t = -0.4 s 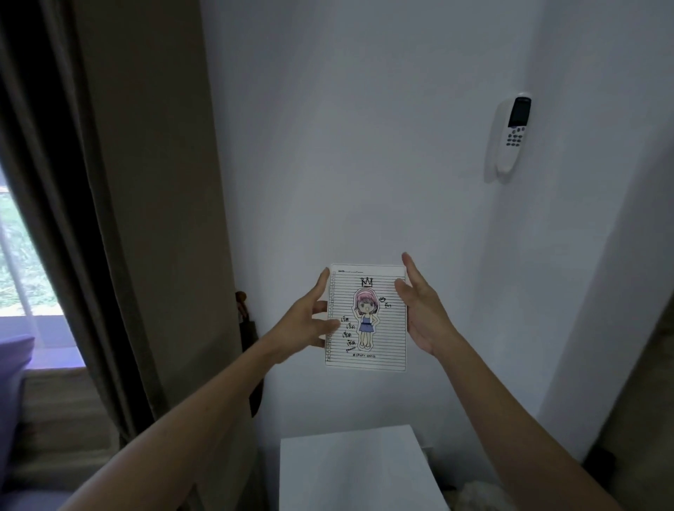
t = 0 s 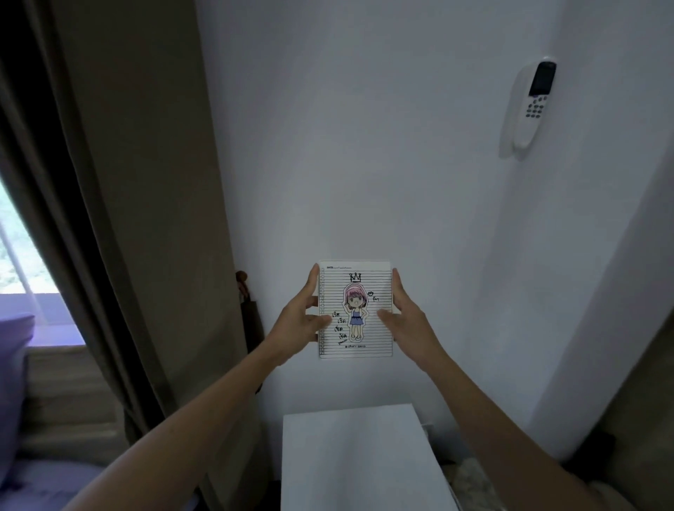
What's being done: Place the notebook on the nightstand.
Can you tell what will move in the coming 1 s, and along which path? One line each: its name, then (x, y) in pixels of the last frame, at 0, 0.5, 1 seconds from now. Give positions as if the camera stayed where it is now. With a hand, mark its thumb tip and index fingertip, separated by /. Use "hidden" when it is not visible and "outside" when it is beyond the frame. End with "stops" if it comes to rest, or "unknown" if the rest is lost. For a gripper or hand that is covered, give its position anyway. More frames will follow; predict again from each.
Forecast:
lined notebook with cartoon girl cover: (356, 309) (353, 413) (357, 466)
left hand: (329, 317)/(316, 263) (333, 428)/(324, 381) (346, 501)/(326, 443)
right hand: (371, 307)/(390, 269) (374, 426)/(368, 388) (377, 480)/(375, 434)

